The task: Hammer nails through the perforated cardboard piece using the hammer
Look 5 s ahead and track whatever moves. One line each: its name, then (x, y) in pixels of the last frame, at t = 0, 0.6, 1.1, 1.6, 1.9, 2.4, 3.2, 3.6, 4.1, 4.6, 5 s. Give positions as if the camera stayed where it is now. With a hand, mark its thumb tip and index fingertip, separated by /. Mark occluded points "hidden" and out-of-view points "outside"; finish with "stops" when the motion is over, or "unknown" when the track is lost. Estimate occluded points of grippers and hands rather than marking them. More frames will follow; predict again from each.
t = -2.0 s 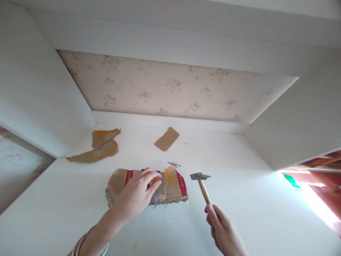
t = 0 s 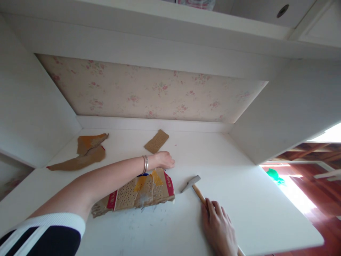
thin metal nail: hidden (149, 171) (158, 179) (169, 187) (161, 185) (151, 178) (145, 180) (144, 177) (149, 191) (147, 192) (147, 193)
left hand: (172, 167)/(173, 165) (157, 168)/(155, 176) (158, 174)/(159, 182) (135, 181)/(137, 182) (137, 193)/(141, 191) (148, 209)/(152, 200) (148, 209)/(153, 202) (134, 177)/(139, 175) (138, 191)/(144, 190) (146, 202)/(146, 194) (145, 198)/(147, 192)
right hand: (205, 207)/(205, 200) (188, 190)/(187, 180) (160, 181)/(156, 178) (174, 187)/(172, 184) (168, 185)/(166, 183) (161, 177)/(158, 175) (154, 177)/(149, 180) (153, 177)/(149, 173) (157, 192)/(154, 190) (155, 191)/(149, 192) (156, 192)/(152, 187)

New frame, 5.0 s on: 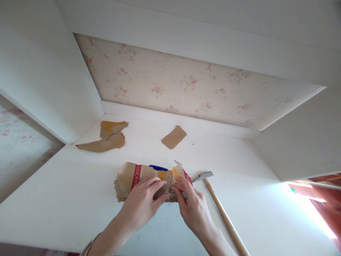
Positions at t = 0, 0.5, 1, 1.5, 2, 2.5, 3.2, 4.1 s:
perforated cardboard stack with red stripes: (153, 183) (158, 181) (158, 183) (158, 184) (158, 184) (158, 184) (158, 185) (162, 185)
thin metal nail: (171, 190) (174, 183) (178, 188) (176, 190) (176, 190) (176, 191) (178, 187) (175, 187)
left hand: (166, 193)/(168, 187) (172, 187)/(178, 178) (170, 203)/(172, 192) (171, 202)/(172, 194) (171, 202)/(172, 194) (171, 203)/(173, 193) (178, 190)/(181, 188) (176, 185)/(178, 187)
right hand: (177, 189)/(173, 183) (178, 189)/(175, 178) (182, 192)/(180, 188) (182, 191)/(178, 189) (181, 190)/(177, 189) (182, 191)/(178, 187) (183, 192)/(179, 188) (211, 206)/(212, 201)

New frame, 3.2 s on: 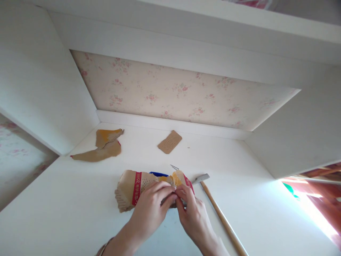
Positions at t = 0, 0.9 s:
right hand: (179, 196)/(175, 192) (209, 210)/(211, 204)

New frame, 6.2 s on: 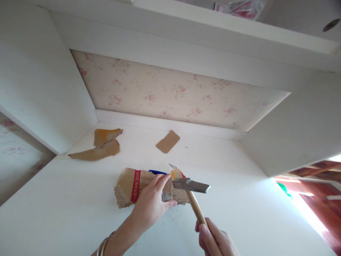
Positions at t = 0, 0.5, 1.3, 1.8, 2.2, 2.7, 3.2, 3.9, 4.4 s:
hammer with wooden handle: hidden hidden (211, 188) (206, 183) (203, 187) stops
thin metal nail: (173, 166) (173, 166) (173, 166) (173, 166) (173, 166) (174, 166) (178, 159) (170, 186) (169, 185)
left hand: (173, 202)/(171, 177) (173, 202)/(172, 177) (172, 201)/(170, 192) (162, 198)/(162, 202) (158, 196)/(158, 199) (159, 196)/(160, 198) (159, 196)/(159, 200) (160, 189)/(163, 190) (159, 187)/(163, 189)

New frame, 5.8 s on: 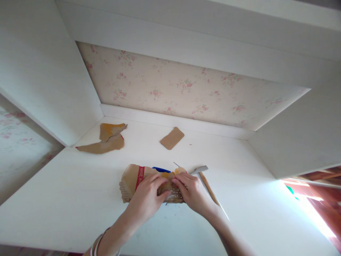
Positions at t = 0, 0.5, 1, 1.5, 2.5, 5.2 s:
left hand: (168, 191)/(170, 184) (168, 191)/(169, 184) (168, 191)/(169, 182) (168, 191)/(170, 183) (172, 181)/(174, 186) (172, 183)/(174, 189)
right hand: (175, 179)/(174, 189) (177, 177)/(176, 187) (176, 178)/(176, 188) (175, 180)/(172, 188) (202, 184)/(201, 174) unknown

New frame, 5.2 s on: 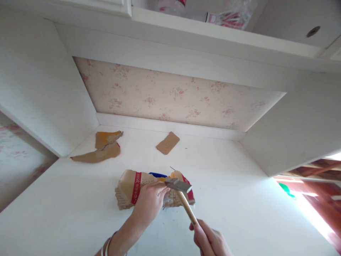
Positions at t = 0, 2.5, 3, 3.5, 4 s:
left hand: (168, 187)/(171, 193) (171, 195)/(170, 184) (170, 195)/(169, 174) (170, 195)/(168, 174) (170, 193)/(168, 178)

